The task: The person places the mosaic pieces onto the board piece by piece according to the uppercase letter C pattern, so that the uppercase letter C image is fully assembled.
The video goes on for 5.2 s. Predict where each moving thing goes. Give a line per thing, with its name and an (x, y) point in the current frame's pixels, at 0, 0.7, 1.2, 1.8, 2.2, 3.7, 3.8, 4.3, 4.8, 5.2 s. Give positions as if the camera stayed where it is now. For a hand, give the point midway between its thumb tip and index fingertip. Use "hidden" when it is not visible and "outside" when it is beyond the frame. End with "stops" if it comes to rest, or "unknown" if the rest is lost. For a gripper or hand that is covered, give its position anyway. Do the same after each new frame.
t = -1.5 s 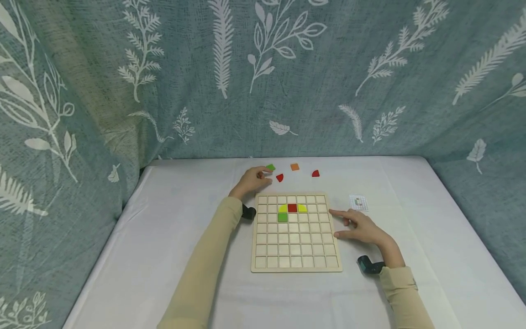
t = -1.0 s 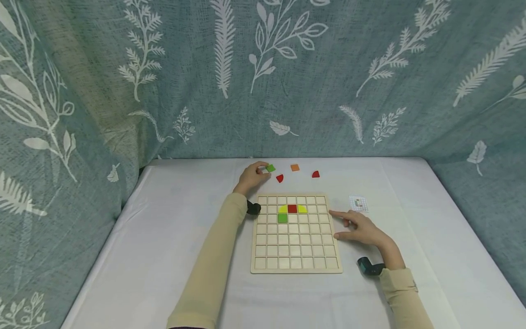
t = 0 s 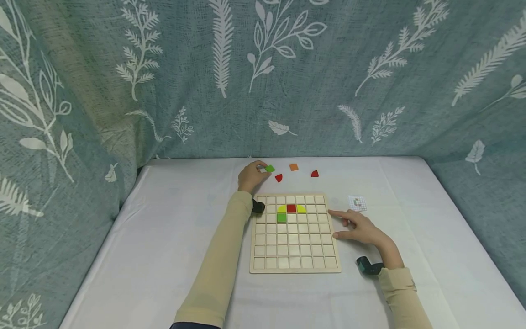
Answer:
green square tile: (270, 168) (271, 172) (273, 175) (273, 176) (274, 181) (281, 209) (280, 210) (282, 217) (281, 222) (281, 225)
left hand: (259, 170) (260, 173) (261, 175) (261, 177) (262, 181) (269, 208) (269, 209) (270, 216) (270, 221) (270, 225)

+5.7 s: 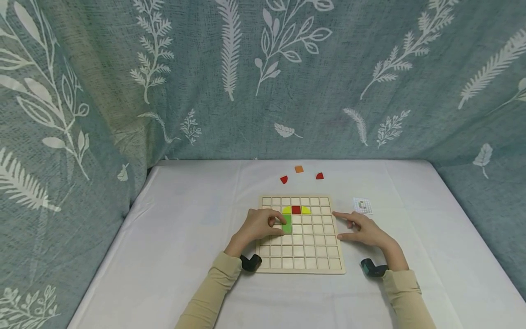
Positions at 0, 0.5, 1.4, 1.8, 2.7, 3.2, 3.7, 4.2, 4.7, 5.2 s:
left hand: (275, 227) (275, 226) (271, 214) (269, 206) (273, 186) (274, 183) stops

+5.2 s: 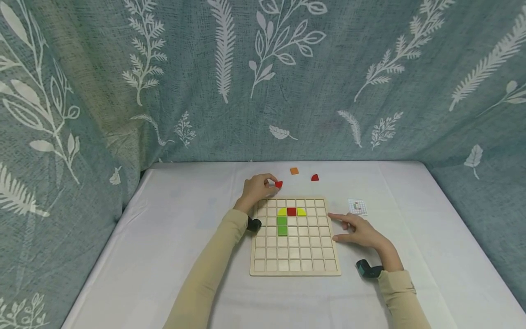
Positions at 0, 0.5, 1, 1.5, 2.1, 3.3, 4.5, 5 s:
red quarter-circle tile: (279, 185) (278, 189) (278, 196) (279, 204) (279, 219) (284, 238) stops
left hand: (267, 184) (267, 188) (266, 195) (267, 202) (268, 217) (272, 236) stops

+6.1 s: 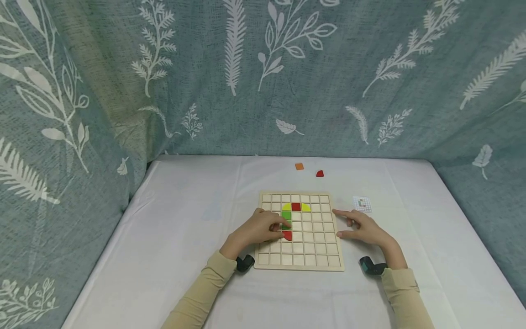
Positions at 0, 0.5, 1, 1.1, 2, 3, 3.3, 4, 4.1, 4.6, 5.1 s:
left hand: (278, 230) (279, 231) (285, 220) (286, 216) (289, 185) (287, 168) (287, 165) (286, 169) stops

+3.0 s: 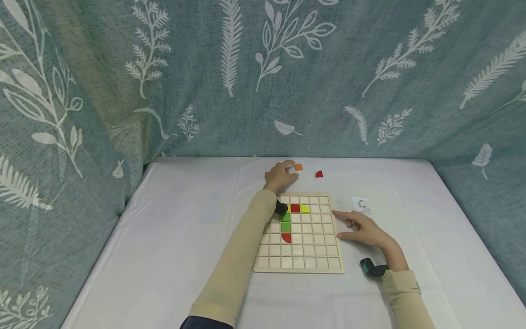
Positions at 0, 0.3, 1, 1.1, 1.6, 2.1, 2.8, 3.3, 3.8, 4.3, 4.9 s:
orange square tile: (298, 167) (298, 167) (298, 168) (299, 168) (298, 170) (296, 171) (293, 174) (294, 182) (297, 195) (296, 208) (297, 220)
left hand: (285, 169) (285, 166) (285, 169) (284, 170) (285, 170) (284, 172) (280, 175) (282, 182) (283, 195) (284, 207) (285, 219)

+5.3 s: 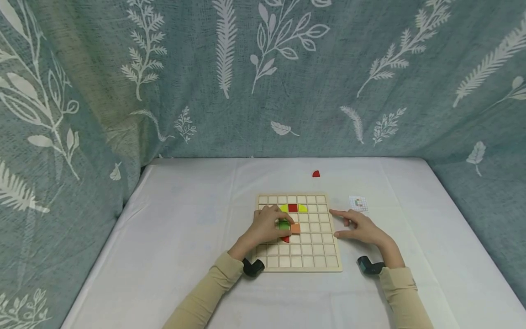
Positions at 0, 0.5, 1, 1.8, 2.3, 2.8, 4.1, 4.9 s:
left hand: (283, 227) (281, 233) (282, 237) (285, 230) (289, 211) (295, 197) (302, 177) (306, 175)

